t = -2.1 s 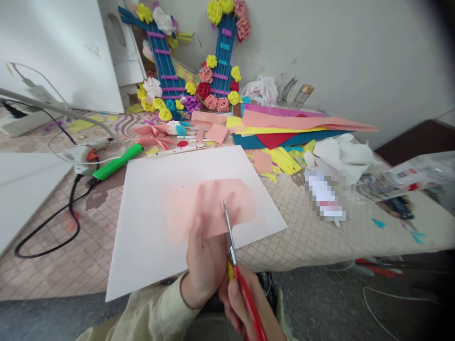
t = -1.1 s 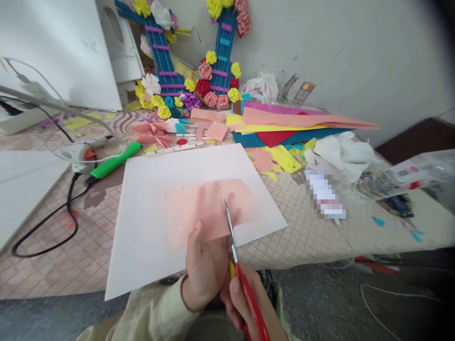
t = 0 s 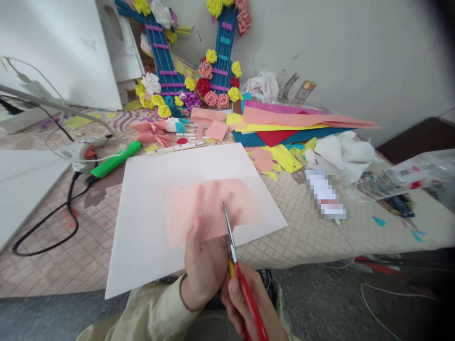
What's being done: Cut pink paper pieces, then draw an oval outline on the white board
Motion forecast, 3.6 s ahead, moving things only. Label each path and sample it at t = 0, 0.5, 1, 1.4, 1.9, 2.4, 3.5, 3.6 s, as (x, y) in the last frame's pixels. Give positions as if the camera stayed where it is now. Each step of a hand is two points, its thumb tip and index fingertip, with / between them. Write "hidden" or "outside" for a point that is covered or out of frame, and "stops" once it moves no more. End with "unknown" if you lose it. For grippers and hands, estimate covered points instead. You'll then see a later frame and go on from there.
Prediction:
pink paper piece: (211, 210) (210, 211) (214, 214) (215, 217) (215, 216) (216, 217) (218, 221) (219, 221)
left hand: (198, 214)/(231, 196) (200, 212)/(232, 195) (204, 211)/(234, 193) (206, 219)/(229, 197) (196, 219)/(228, 199) (197, 219)/(225, 199) (200, 222)/(229, 205) (200, 223)/(228, 204)
right hand: (229, 274)/(224, 287) (228, 274)/(227, 289) (231, 276)/(225, 299) (231, 275)/(224, 299) (233, 274)/(229, 297) (233, 273)/(227, 290) (235, 275)/(228, 294) (234, 273)/(228, 289)

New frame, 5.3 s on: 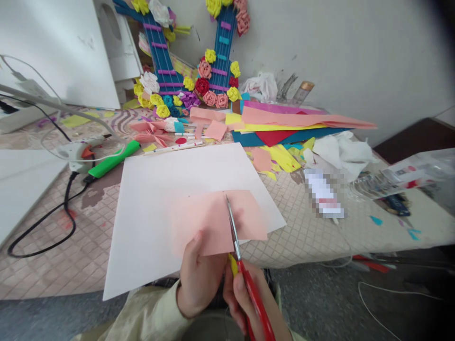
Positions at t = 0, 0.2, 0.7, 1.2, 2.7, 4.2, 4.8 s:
left hand: (203, 226)/(230, 212) (203, 234)/(224, 214) (204, 225)/(231, 220) (202, 225)/(229, 220) (205, 227)/(231, 221) (203, 231)/(223, 221) (202, 227)/(229, 216)

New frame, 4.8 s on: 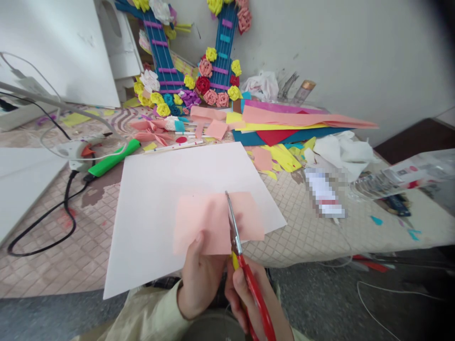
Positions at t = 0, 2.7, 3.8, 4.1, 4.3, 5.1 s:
red and yellow handled scissors: (240, 255) (252, 194) (238, 164) (226, 164) (216, 163) (217, 161)
pink paper piece: (215, 223) (205, 213) (203, 99) (178, 67) (170, 66) (199, 96)
right hand: (235, 266)/(231, 286) (226, 212)/(239, 207) (225, 171)/(229, 176) (212, 175)/(218, 176) (200, 177)/(206, 174) (203, 169)/(209, 179)

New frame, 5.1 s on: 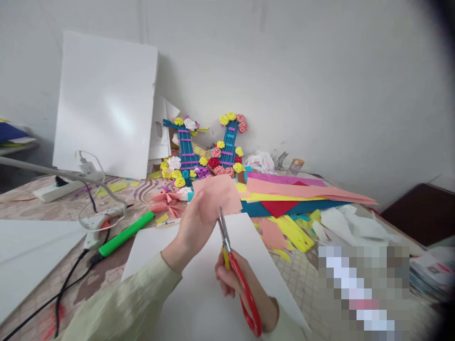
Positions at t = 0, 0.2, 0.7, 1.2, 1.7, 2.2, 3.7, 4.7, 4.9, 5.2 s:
pink paper piece: (217, 197) (218, 200) (222, 202) (222, 203) (222, 202) (222, 203) (223, 202) (229, 207) stops
left hand: (206, 190)/(221, 182) (208, 192)/(218, 183) (213, 196)/(223, 188) (212, 196)/(221, 187) (212, 196)/(220, 187) (212, 195)/(221, 186) (211, 195)/(223, 187) (217, 203)/(227, 198) stops
right hand: (217, 268)/(221, 273) (218, 266)/(222, 274) (221, 264)/(226, 273) (221, 263)/(227, 273) (222, 260)/(228, 275) (222, 259)/(229, 276) (222, 257)/(229, 280) (226, 257)/(233, 275) stops

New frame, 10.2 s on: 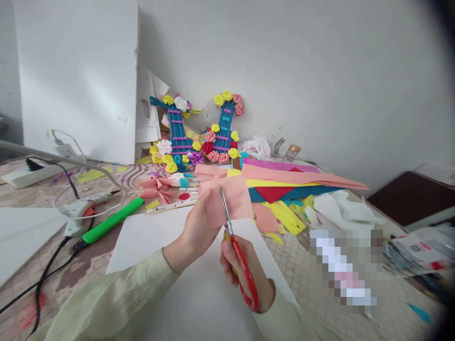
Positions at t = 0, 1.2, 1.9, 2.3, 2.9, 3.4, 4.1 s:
left hand: (211, 188)/(226, 184) (214, 190)/(223, 180) (216, 190)/(223, 179) (214, 189)/(223, 180) (213, 188)/(221, 178) (215, 191)/(222, 179) (218, 196)/(230, 193)
right hand: (222, 239)/(225, 259) (224, 238)/(227, 260) (225, 237)/(228, 261) (226, 236)/(228, 259) (224, 236)/(228, 259) (228, 236)/(227, 258) (233, 232)/(232, 256)

